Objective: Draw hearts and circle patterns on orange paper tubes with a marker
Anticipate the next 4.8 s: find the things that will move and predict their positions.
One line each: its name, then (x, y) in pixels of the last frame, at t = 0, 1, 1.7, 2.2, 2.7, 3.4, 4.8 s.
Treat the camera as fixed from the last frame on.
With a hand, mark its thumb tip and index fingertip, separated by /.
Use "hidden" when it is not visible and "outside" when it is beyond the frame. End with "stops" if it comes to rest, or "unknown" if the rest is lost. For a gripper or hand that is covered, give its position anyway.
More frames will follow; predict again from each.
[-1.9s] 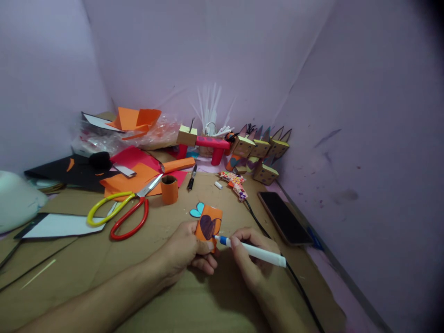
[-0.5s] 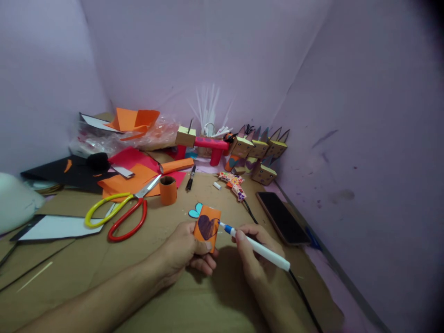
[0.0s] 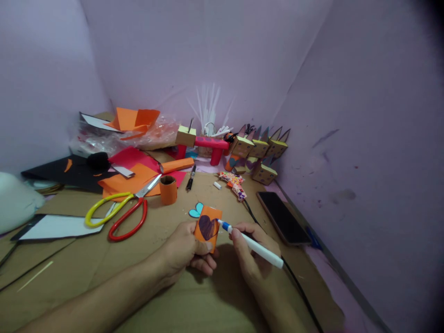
right hand: (235, 230)/(233, 232) (245, 226)/(242, 225) (237, 231)/(233, 233) (233, 236)/(229, 241) (234, 231)/(230, 231) (231, 236)/(228, 238) (236, 231)/(230, 232)

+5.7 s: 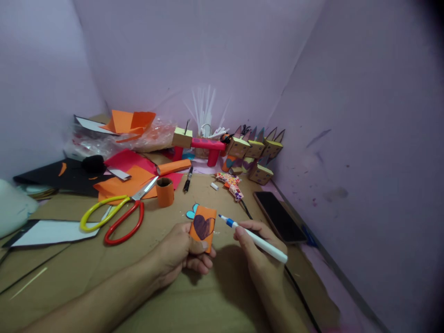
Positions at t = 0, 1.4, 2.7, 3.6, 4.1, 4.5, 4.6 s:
white marker with blue tip: (254, 239) (249, 253) (248, 249) (251, 249) (246, 249) stops
right hand: (238, 227)/(238, 228) (231, 242)/(230, 249) (234, 237)/(230, 236) (236, 238)/(232, 236) (234, 238)/(228, 236) stops

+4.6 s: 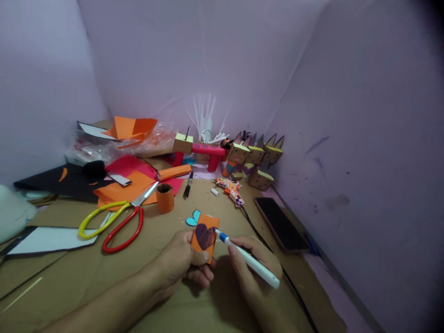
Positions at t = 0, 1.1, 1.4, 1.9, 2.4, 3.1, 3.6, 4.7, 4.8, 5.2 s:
white marker with blue tip: (248, 259) (252, 257) (252, 256) (253, 257) (257, 257) (258, 257) (253, 257) (256, 257) (255, 256) (253, 261)
right hand: (233, 247)/(229, 245) (236, 244)/(232, 243) (237, 243)/(232, 242) (237, 243)/(232, 243) (242, 243)/(237, 245) (242, 242)/(237, 245) (238, 243)/(233, 244) (241, 243)/(236, 245) (240, 243)/(235, 245) (236, 249)/(232, 253)

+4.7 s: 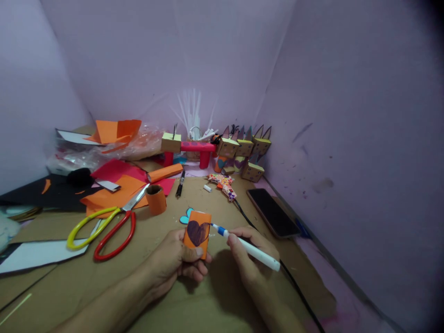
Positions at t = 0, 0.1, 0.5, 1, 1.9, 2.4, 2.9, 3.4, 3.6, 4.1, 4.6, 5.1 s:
right hand: (232, 236)/(228, 238) (231, 236)/(227, 238) (227, 242)/(224, 246) (229, 236)/(225, 238) (230, 240)/(226, 246) (229, 239)/(226, 244) (229, 239)/(225, 241) (231, 239)/(227, 244) (228, 241)/(225, 246) (229, 239)/(225, 239) (226, 242)/(222, 247) (227, 242)/(224, 247)

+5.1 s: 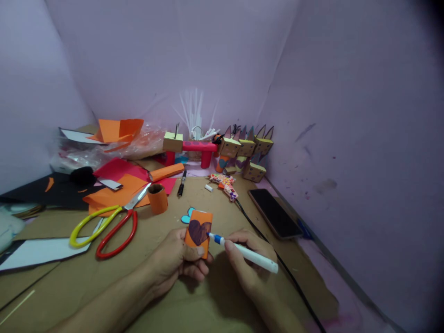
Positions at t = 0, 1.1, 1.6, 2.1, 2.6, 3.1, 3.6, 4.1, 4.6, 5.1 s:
white marker with blue tip: (245, 252) (248, 248) (246, 248) (249, 250) (251, 235) (230, 213) (227, 217) (259, 250) (258, 254) (250, 250)
left hand: (211, 250)/(206, 244) (213, 251)/(207, 242) (214, 251)/(209, 242) (210, 248)/(205, 242) (209, 247)/(204, 242) (217, 259)/(213, 244) (214, 253)/(206, 246) stops
right hand: (229, 242)/(225, 247) (231, 238)/(226, 238) (230, 238)/(226, 237) (232, 238)/(229, 242) (241, 227)/(235, 222) (212, 216)/(218, 209) (211, 213)/(214, 210) (248, 241)/(240, 238) (241, 240)/(237, 239) (234, 240)/(232, 244)

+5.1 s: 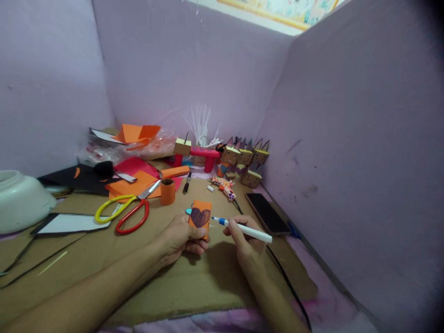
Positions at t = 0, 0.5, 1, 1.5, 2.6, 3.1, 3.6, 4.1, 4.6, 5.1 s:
white marker with blue tip: (243, 229) (242, 229) (240, 228) (240, 230) (240, 229) (241, 230) (236, 234) (234, 233) (239, 230) (240, 229)
right hand: (231, 220)/(230, 226) (228, 221)/(227, 222) (226, 221)/(224, 221) (226, 223)/(224, 227) (225, 223)/(223, 222) (226, 223)/(224, 222) (221, 228)/(219, 232) (220, 229)/(217, 229) (224, 223)/(223, 224) (226, 223)/(225, 221)

